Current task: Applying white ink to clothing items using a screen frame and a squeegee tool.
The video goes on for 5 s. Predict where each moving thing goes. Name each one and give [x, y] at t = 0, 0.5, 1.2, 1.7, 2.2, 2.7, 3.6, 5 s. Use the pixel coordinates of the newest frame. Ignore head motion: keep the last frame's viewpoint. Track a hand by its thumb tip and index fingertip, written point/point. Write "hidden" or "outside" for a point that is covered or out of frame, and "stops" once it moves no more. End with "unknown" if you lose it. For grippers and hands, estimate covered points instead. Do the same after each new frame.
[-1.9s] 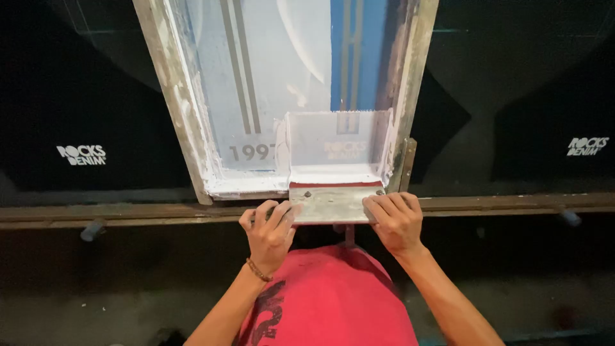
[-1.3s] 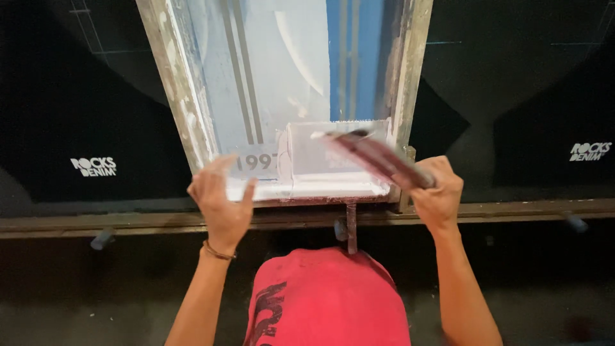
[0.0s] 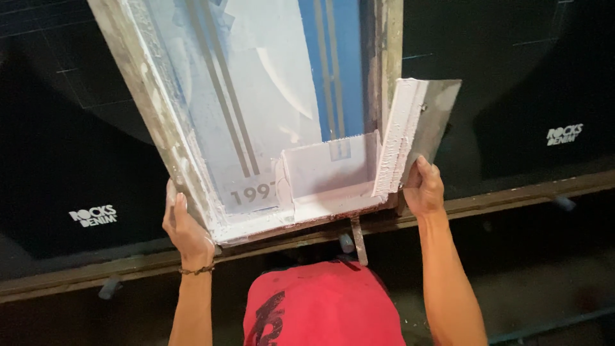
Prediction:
screen printing frame: [269, 111] [270, 112] [275, 117] [274, 116] [275, 119] [274, 112] [271, 120] [262, 136]
metal-handled squeegee: [415, 135] [413, 134] [422, 131] [422, 122] [414, 133] [417, 139] [411, 139] [322, 184]
left hand: [186, 190]/[172, 172] [182, 191]/[176, 168] [171, 195]/[176, 164] [161, 200]/[167, 172] [161, 194]/[171, 165] [163, 199]/[175, 171] [160, 193]/[170, 166] [289, 198]/[278, 166]
right hand: [420, 155]/[412, 161] [419, 155]/[422, 176] [426, 155]/[421, 167] [427, 150]/[427, 169] [416, 153]/[413, 173] [419, 158]/[417, 178] [413, 163]/[412, 178] [344, 185]/[364, 180]

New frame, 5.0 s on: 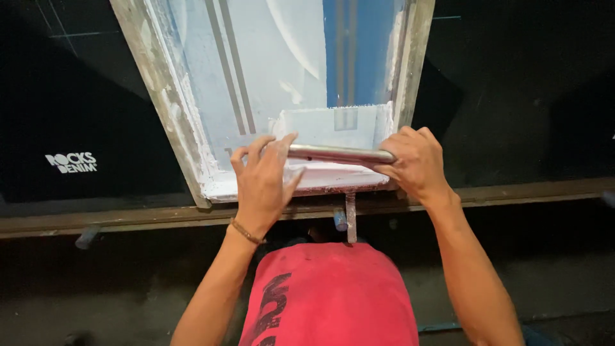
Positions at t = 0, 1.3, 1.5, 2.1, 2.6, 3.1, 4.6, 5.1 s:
screen printing frame: [285, 91] [285, 91] [285, 91] [285, 91] [285, 91] [285, 91] [285, 91] [293, 81]
metal-handled squeegee: [338, 158] [332, 162] [331, 143] [336, 187] [338, 155] [337, 190] [374, 158] [423, 135]
left hand: [302, 168]/[296, 131] [293, 168]/[291, 153] [288, 154]/[287, 141] [291, 207]/[301, 190] [292, 169]/[301, 159] [290, 208]/[302, 193] [262, 180]/[243, 160] [198, 164]/[184, 152]
right hand: [362, 161]/[384, 159] [360, 167]/[379, 157] [358, 142]/[378, 131] [368, 189]/[366, 184] [376, 151]/[377, 155] [373, 191]/[367, 187] [392, 174]/[406, 170] [415, 158]/[419, 165]

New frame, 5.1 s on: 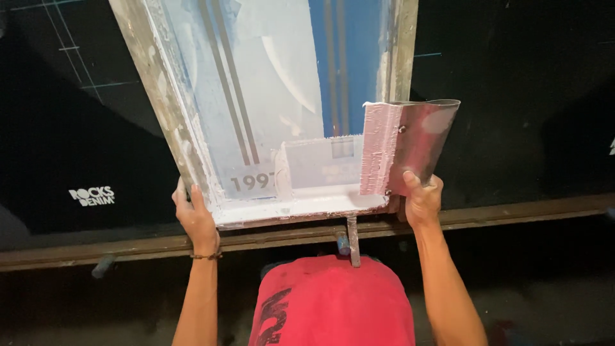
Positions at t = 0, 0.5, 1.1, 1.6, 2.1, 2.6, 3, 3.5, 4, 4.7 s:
screen printing frame: [281, 104] [275, 101] [271, 109] [276, 124] [287, 149] [289, 143] [286, 104] [289, 103] [293, 109] [287, 114]
metal-handled squeegee: [406, 147] [408, 145] [400, 137] [404, 125] [407, 133] [419, 128] [432, 120] [427, 115] [440, 116] [423, 131]
left hand: [196, 184]/[182, 173] [180, 183]/[175, 169] [169, 185]/[170, 169] [172, 185]/[173, 164] [173, 200]/[179, 167] [171, 200]/[176, 166] [163, 201]/[169, 170] [163, 197]/[170, 165] [161, 196]/[176, 163] [175, 191]/[185, 163]
right hand: [401, 170]/[405, 176] [409, 165]/[409, 177] [404, 158]/[402, 174] [405, 155]/[409, 160] [420, 152]/[420, 144] [428, 159]/[427, 158] [434, 156]/[434, 158] [433, 153]/[432, 147] [440, 153]/[437, 148] [418, 156]/[425, 168]

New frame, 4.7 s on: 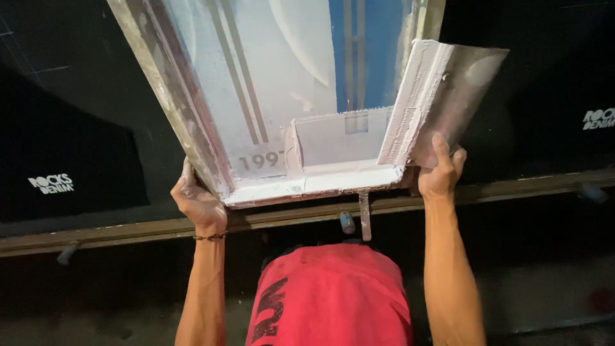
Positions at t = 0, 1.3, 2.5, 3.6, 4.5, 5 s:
screen printing frame: [293, 91] [301, 95] [296, 95] [282, 99] stops
metal-handled squeegee: [440, 106] [439, 112] [425, 101] [343, 164] [338, 146] [341, 165]
left hand: [181, 175]/[190, 147] [178, 166]/[182, 139] [181, 155]/[172, 129] [304, 171]/[302, 157] [298, 154]/[295, 140] [300, 187]/[306, 173]
right hand: [434, 132]/[441, 145] [430, 135]/[449, 168] [431, 136]/[427, 135] [371, 164]/[385, 156] [363, 140]/[386, 137] [386, 165]/[383, 165]

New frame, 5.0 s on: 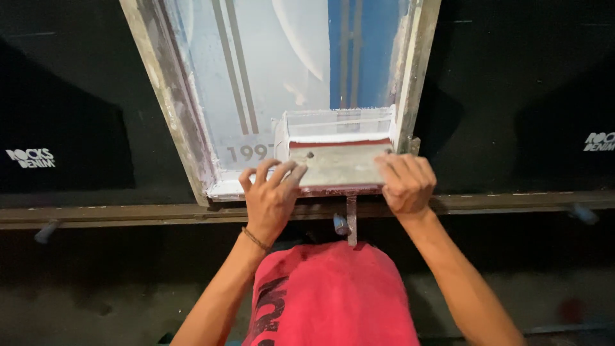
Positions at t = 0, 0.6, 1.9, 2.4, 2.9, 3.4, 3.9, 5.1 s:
screen printing frame: [291, 91] [291, 91] [291, 91] [291, 91] [298, 79] [294, 68] [289, 59] [306, 61]
metal-handled squeegee: [341, 162] [341, 155] [336, 197] [339, 195] [412, 126] [440, 123] [437, 121] [440, 112]
left hand: [298, 181]/[305, 167] [298, 165]/[304, 157] [295, 206]/[301, 201] [300, 202]/[299, 189] [206, 161]/[179, 143] [196, 154]/[186, 139] [176, 145]/[182, 128] [164, 160]/[183, 128]
right hand: [385, 167]/[382, 166] [389, 159]/[386, 160] [379, 198]/[367, 194] [369, 198]/[376, 195] [409, 150]/[426, 148] [430, 147]/[435, 153] [427, 144]/[429, 151] [444, 147]/[439, 143]

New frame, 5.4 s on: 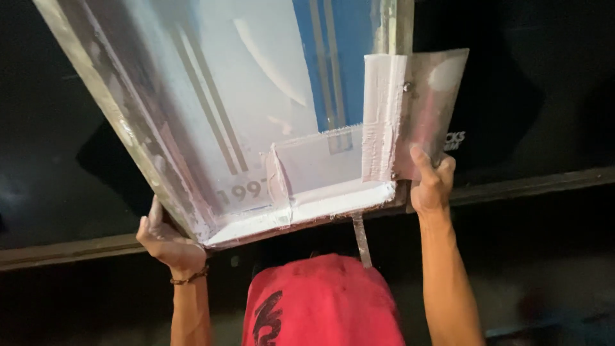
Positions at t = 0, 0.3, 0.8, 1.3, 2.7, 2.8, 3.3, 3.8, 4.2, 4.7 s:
screen printing frame: [255, 108] [263, 112] [265, 114] [267, 122] [261, 122] stops
metal-handled squeegee: [411, 117] [411, 119] [409, 117] [403, 126] [391, 131] [394, 129] [386, 123] [324, 190] [320, 192] [317, 192]
left hand: [142, 219]/[161, 181] [151, 216]/[172, 200] [141, 223]/[157, 190] [142, 219]/[157, 184] [142, 219]/[155, 185] [140, 215]/[152, 185] [146, 200]/[141, 181] [291, 208]/[273, 177] [286, 205]/[280, 191] [286, 204]/[276, 193]
right hand: [419, 151]/[413, 153] [418, 154]/[411, 149] [416, 152]/[410, 155] [391, 148]/[406, 154] [384, 156]/[396, 165] [384, 151]/[397, 156] [396, 157]/[394, 164] [347, 195]/[365, 186] [348, 191]/[367, 179] [345, 197]/[364, 180]

